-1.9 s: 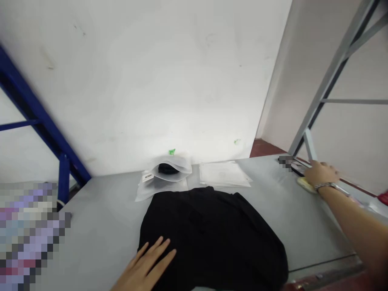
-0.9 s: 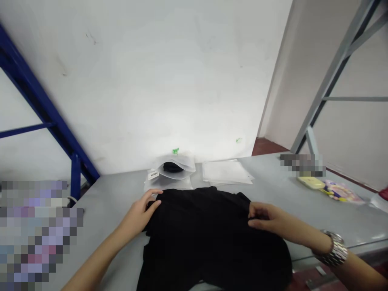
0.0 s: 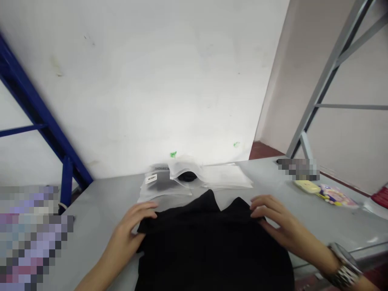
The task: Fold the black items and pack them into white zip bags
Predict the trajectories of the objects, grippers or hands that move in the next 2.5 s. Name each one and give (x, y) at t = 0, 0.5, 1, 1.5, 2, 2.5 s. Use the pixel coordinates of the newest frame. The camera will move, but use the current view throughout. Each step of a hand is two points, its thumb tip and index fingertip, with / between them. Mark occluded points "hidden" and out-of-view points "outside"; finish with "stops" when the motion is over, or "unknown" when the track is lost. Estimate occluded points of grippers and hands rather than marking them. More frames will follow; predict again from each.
black fabric garment: (203, 238) (205, 250) (196, 245) (177, 258) (190, 229) outside
left hand: (144, 222)/(156, 216) (139, 254)/(155, 238) (158, 282)/(164, 245) (139, 282)/(150, 245) (121, 276)/(130, 260) (178, 266)/(181, 262)
right hand: (257, 219)/(252, 221) (264, 255)/(246, 240) (229, 216)/(215, 216) (196, 229)/(201, 221) (205, 197)/(206, 199) unknown

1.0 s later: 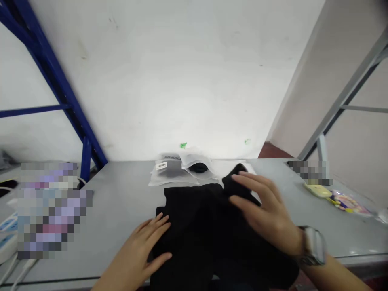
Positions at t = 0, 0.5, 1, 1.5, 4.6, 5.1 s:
black fabric garment: (203, 226) (183, 236) (199, 212) (193, 269) hidden hidden
black fabric garment: hidden (249, 260) (249, 260) (249, 260) (249, 260) (221, 237)
left hand: (166, 252)/(173, 223) (150, 250)/(161, 222) (138, 241)/(144, 230) (187, 240)/(190, 238) unknown
right hand: (239, 204)/(226, 202) (204, 213)/(207, 208) (216, 184)/(217, 187) unknown

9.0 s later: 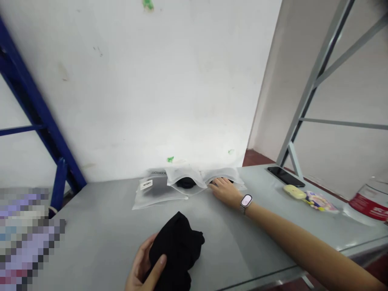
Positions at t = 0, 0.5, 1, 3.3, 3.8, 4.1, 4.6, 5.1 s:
black fabric garment: (176, 251) (176, 255) (173, 262) (245, 249) (234, 258) (211, 266) (209, 256) (180, 263)
white zip bag with logo: hidden hidden hidden hidden (185, 244) (173, 236) (202, 251) (176, 255)
white zip bag with black item inside: (223, 178) (229, 198) (224, 210) (224, 176) stops
right hand: (215, 189)/(211, 187) (222, 210)/(223, 216) (213, 237)/(213, 232) (246, 232)/(241, 227) (238, 242)/(228, 246) (211, 270)/(203, 259) unknown

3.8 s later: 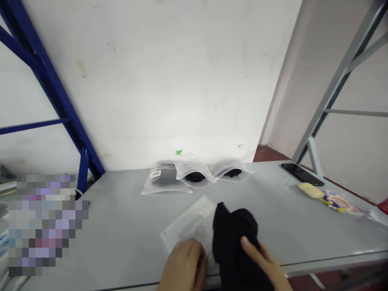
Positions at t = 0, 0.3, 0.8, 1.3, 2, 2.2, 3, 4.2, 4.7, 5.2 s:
black fabric garment: (238, 247) (216, 253) (215, 243) (188, 243) (192, 260) (198, 259) (235, 229) (193, 238) (194, 227) (195, 238)
white zip bag with logo: (191, 230) (180, 223) (207, 238) (182, 239) (191, 253) (194, 252) (169, 173) stops
left hand: (200, 255)/(203, 267) (186, 245)/(192, 255) (216, 277)/(227, 246) (186, 260)/(189, 256) (175, 248)/(163, 225) (182, 261)/(175, 237) (186, 204)/(171, 184) (130, 222)/(130, 225) (159, 266)/(168, 235) (157, 256)/(153, 250)
right hand: (242, 233)/(233, 236) (214, 254)/(208, 245) unknown

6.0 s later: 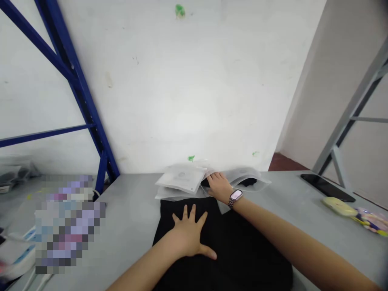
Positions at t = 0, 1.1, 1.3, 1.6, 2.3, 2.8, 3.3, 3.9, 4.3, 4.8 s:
black fabric garment: (206, 183) (277, 189) (298, 190) (264, 211) (219, 246) (201, 248) (217, 236) (208, 233) (200, 191) (221, 242)
white zip bag: (209, 176) (219, 187) (191, 170) (184, 175) stops
left hand: (218, 266)/(206, 213) (200, 183)/(191, 186) (170, 165)/(162, 166) (173, 169)/(158, 159) (223, 272)/(199, 215) (193, 260)/(195, 255) (133, 209)/(136, 215) (179, 203)/(174, 203) (170, 145)/(167, 142) unknown

